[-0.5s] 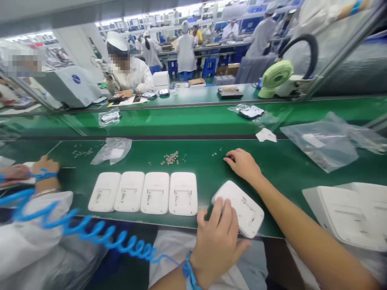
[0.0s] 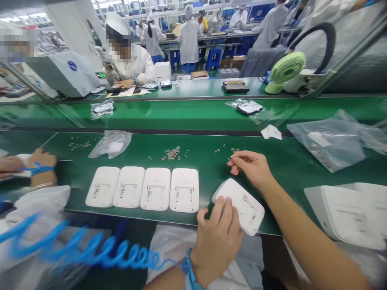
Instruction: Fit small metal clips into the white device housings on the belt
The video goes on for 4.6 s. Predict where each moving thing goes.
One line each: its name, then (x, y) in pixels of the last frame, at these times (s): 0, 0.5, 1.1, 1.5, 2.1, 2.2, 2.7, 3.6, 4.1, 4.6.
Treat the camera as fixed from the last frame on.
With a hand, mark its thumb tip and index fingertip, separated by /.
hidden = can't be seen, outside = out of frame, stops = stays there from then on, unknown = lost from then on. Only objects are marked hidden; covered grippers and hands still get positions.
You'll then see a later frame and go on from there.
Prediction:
white device housing: (239, 206) (238, 204) (237, 202) (237, 201) (237, 200) (237, 201) (237, 200) (229, 193) (218, 190) (216, 193)
white device housing: (340, 214) (340, 214) (340, 214) (340, 214) (340, 214) (340, 214) (340, 214) (340, 214) (281, 190) (278, 199)
small metal clip: (231, 160) (250, 197) (250, 200) (248, 199) (247, 197) (246, 197) (247, 198) hidden hidden hidden
left hand: (242, 229)/(237, 210) (237, 224)/(238, 208) (235, 225)/(240, 209) (233, 224)/(239, 208) (233, 224)/(239, 208) (233, 225)/(239, 208) (232, 225)/(239, 209) (229, 205)/(226, 190) (212, 201)/(218, 186) (236, 236)/(249, 237)
right hand: (232, 158)/(232, 159) (253, 196)/(254, 196) (257, 202)/(252, 202) (257, 203)/(251, 202) (253, 203)/(247, 199) (254, 203)/(249, 199) (251, 206)/(247, 202) (295, 204)/(308, 200) (273, 178)/(272, 170) (224, 145)/(221, 147)

